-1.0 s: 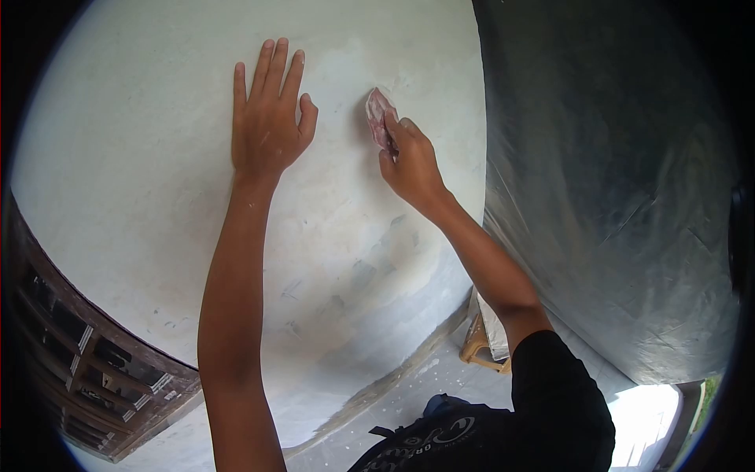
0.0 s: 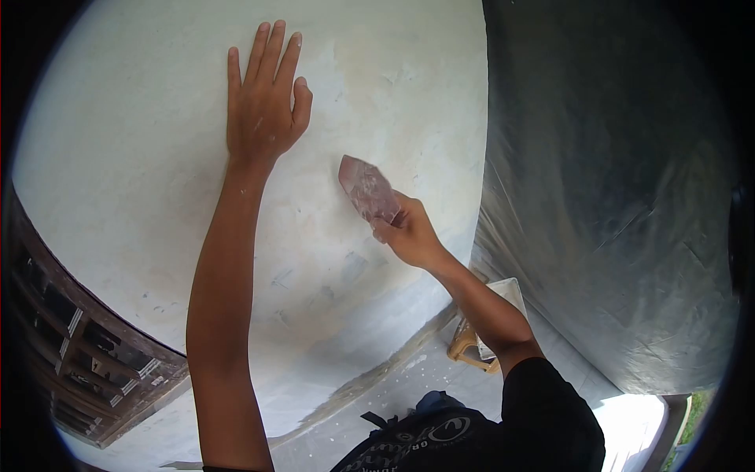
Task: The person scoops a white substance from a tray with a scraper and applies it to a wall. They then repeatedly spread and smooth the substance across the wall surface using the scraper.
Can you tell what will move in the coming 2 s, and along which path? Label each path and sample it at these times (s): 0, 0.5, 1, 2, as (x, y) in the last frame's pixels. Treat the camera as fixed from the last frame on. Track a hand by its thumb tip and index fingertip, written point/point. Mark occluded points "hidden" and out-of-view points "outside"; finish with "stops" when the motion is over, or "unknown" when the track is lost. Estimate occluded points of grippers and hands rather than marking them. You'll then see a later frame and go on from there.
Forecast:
reddish plaster-stained scraper: (369, 192) (381, 42) (392, 69) (357, 110)
right hand: (372, 227)/(360, 203) (397, 67)/(389, 30) (392, 102)/(398, 59) (375, 138)/(367, 96)

